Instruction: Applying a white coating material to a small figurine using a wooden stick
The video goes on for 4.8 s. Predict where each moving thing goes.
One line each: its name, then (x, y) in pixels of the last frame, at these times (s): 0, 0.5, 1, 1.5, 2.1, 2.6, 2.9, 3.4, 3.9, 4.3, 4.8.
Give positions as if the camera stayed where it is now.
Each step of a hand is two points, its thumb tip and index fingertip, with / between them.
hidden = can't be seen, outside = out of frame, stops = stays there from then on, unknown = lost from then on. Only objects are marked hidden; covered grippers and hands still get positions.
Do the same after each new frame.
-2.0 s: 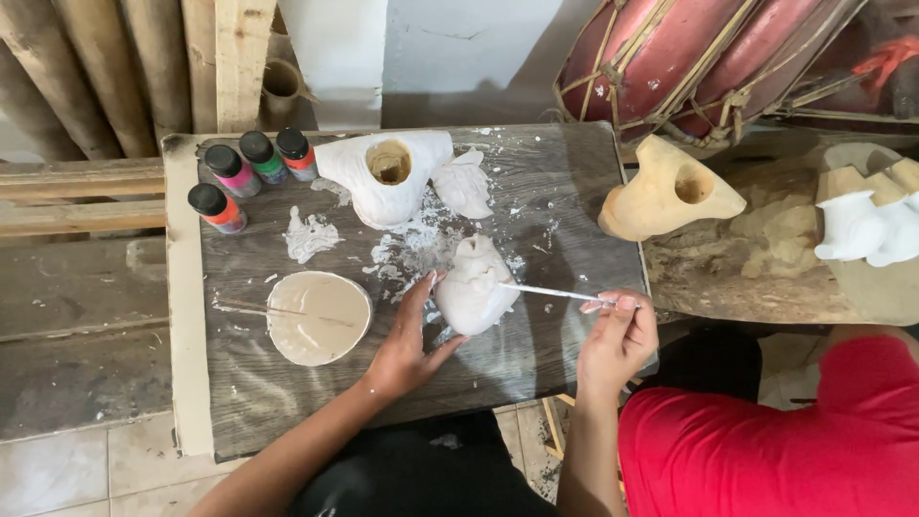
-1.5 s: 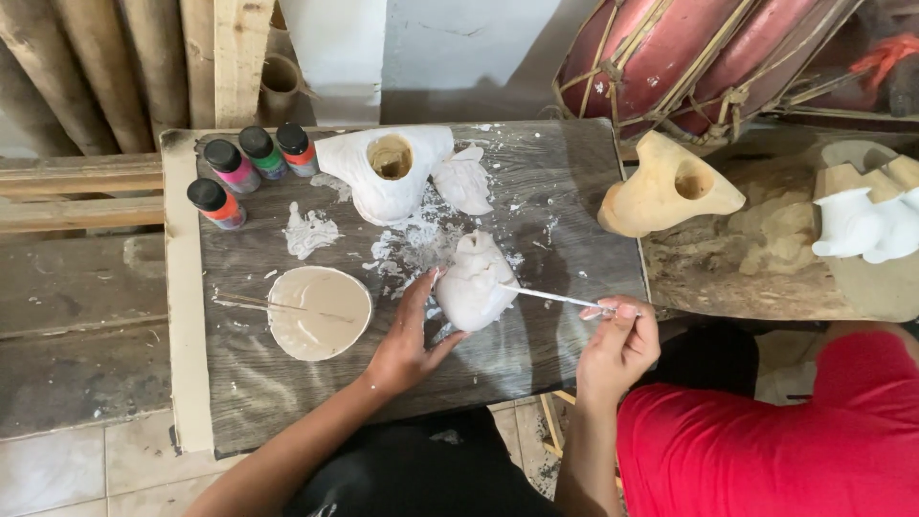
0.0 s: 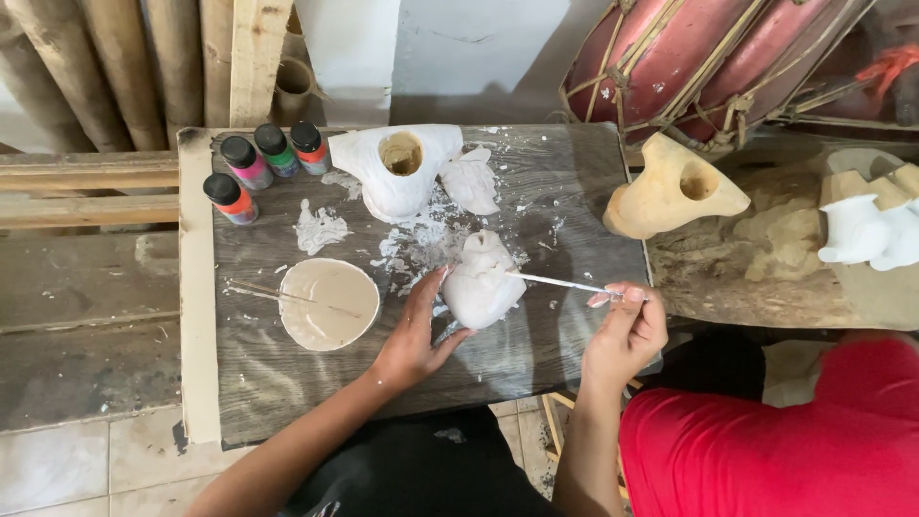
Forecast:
thin white-coated stick: (570, 284) (557, 302) (571, 301) (563, 313) (577, 292) (580, 284) (586, 277) (369, 296) (340, 305) (464, 306) (547, 296)
right hand: (641, 293)/(616, 299) (622, 306)/(596, 314) (638, 313)/(614, 316) (627, 315)/(610, 322) (641, 294)/(623, 300) (648, 294)/(629, 297) (654, 296)/(634, 296) (375, 289)/(371, 293) (342, 300)/(343, 300) (540, 320)/(524, 319) (619, 314)/(587, 314)

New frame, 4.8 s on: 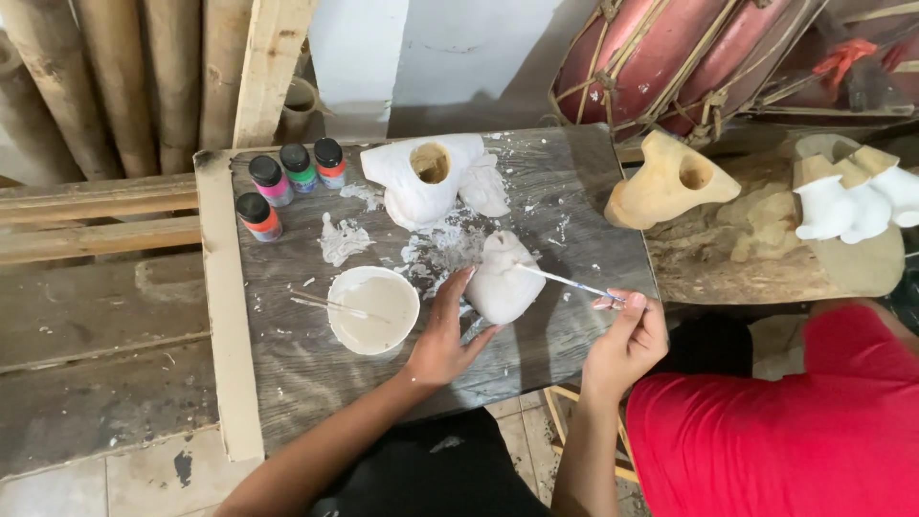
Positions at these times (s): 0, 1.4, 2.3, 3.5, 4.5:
thin white-coated stick: (574, 284) (572, 294) (585, 249) (584, 241) (587, 256)
right hand: (644, 294)/(613, 297) (635, 292)/(603, 302) (655, 238)/(622, 253) (652, 231)/(621, 243) (651, 250)/(631, 257)

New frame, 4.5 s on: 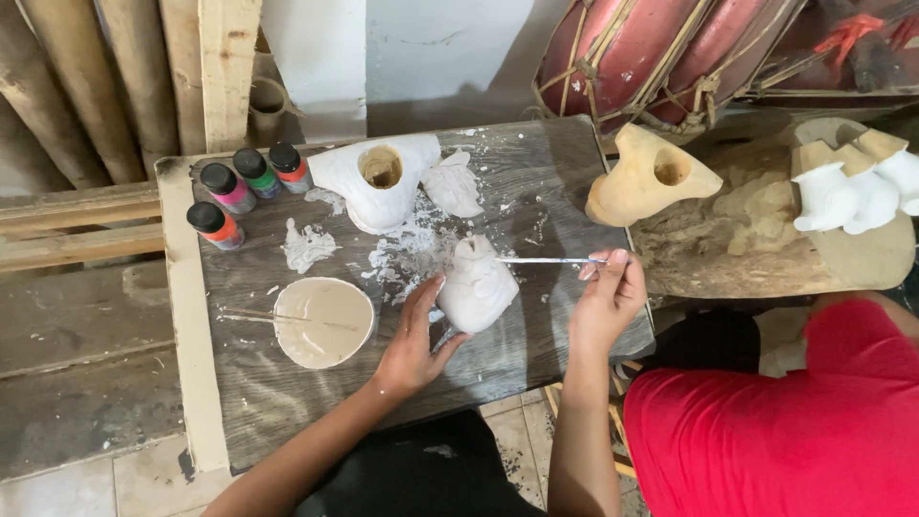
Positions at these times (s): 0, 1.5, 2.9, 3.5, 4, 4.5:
thin white-coated stick: (557, 260) (570, 283) (575, 278) (577, 273) (584, 284) (565, 283)
right hand: (623, 254)/(602, 261) (627, 268)/(600, 283) (600, 265)/(590, 289) (598, 258)/(585, 280) (612, 268)/(593, 294) (612, 269)/(582, 281)

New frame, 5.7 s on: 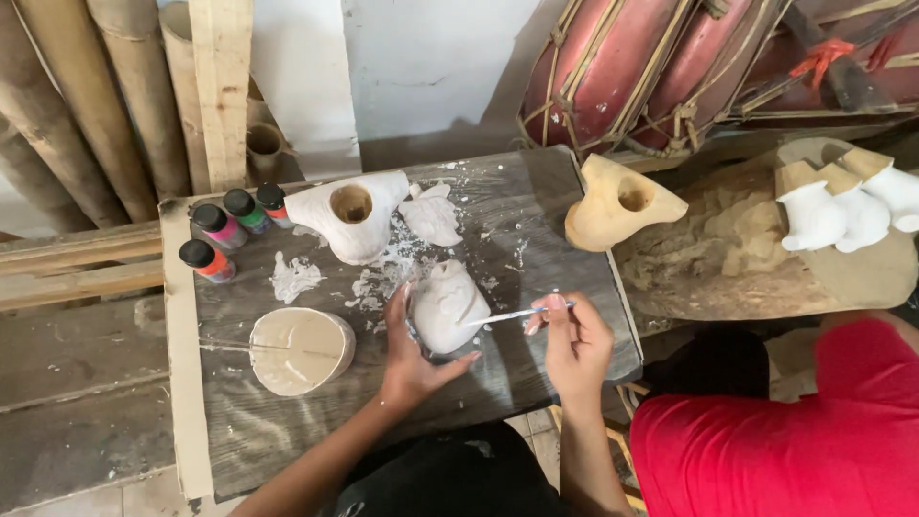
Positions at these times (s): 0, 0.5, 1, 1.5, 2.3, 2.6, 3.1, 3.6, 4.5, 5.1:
thin white-coated stick: (514, 314) (531, 295) (496, 289) (492, 279) (496, 263) (513, 257) (508, 259) (489, 283) (448, 294) (420, 302)
left hand: (474, 359)/(404, 289) (471, 346)/(398, 286) (470, 340)/(397, 284) (469, 341)/(403, 289) (470, 340)/(411, 294) (470, 340)/(412, 294) (469, 341)/(410, 295) (467, 340)/(410, 294) (461, 351)/(415, 306) (455, 356)/(397, 296)
right hand: (556, 295)/(534, 308) (578, 284)/(553, 294) (537, 265)/(518, 283) (530, 251)/(513, 273) (540, 232)/(520, 253) (558, 229)/(536, 251) (554, 230)/(534, 251) (523, 252)/(509, 278) (307, 352)/(304, 349) (474, 274)/(453, 288)

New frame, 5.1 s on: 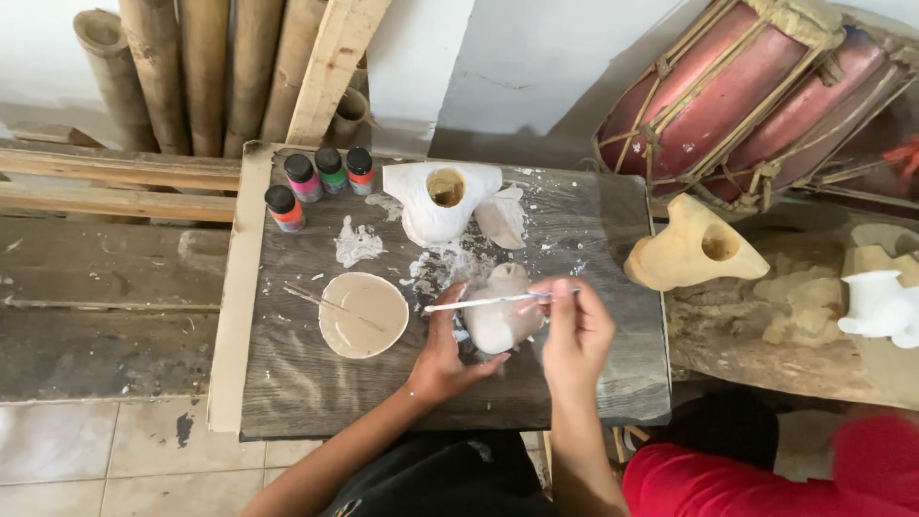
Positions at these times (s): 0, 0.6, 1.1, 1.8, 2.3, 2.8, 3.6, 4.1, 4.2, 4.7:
thin white-coated stick: (500, 299) (573, 325) (562, 327) (563, 326) (571, 317) (587, 315) (573, 314) (579, 327) (583, 327) (567, 338)
left hand: (504, 358)/(463, 287) (505, 354)/(462, 288) (505, 357)/(461, 294) (506, 362)/(465, 300) (507, 364)/(473, 303) (509, 364)/(482, 306) (509, 365)/(476, 300) (508, 364)/(470, 297) stops
right hand: (562, 284)/(536, 292) (629, 319)/(599, 329) (617, 318)/(586, 332) (613, 313)/(586, 328) (621, 312)/(593, 326) (642, 307)/(611, 323) (629, 296)/(602, 310) (633, 311)/(605, 325) (639, 314)/(612, 327) (618, 322)/(594, 336)

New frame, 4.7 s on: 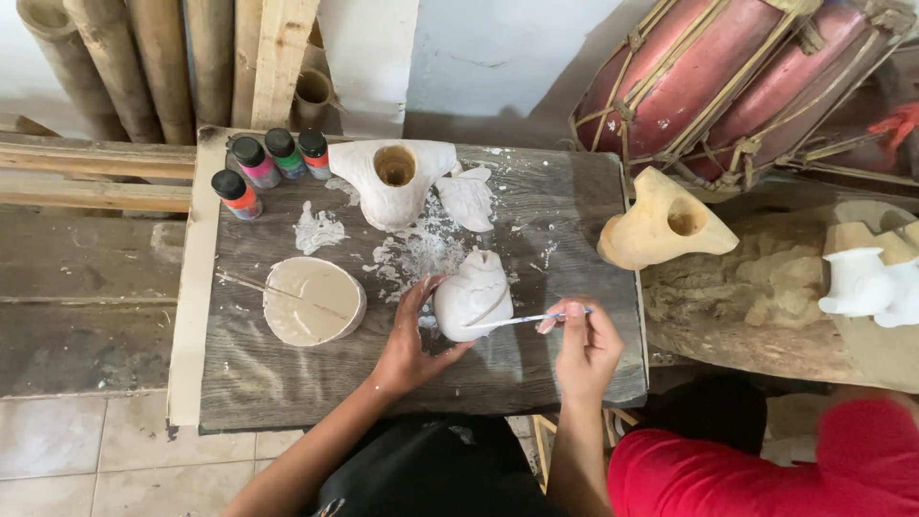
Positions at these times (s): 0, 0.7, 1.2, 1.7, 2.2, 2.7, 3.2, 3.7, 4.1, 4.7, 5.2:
thin white-coated stick: (526, 319) (527, 318) (539, 319) (531, 303) (534, 284) (540, 281) (554, 277) (549, 268) (549, 261) (560, 259) (563, 279)
right hand: (577, 301)/(554, 316) (579, 305)/(553, 319) (593, 306)/(566, 320) (581, 285)/(558, 301) (585, 265)/(560, 280) (594, 261)/(568, 278) (617, 260)/(587, 277) (608, 251)/(579, 267) (603, 242)/(575, 258) (620, 244)/(590, 259) (629, 265)/(597, 279)

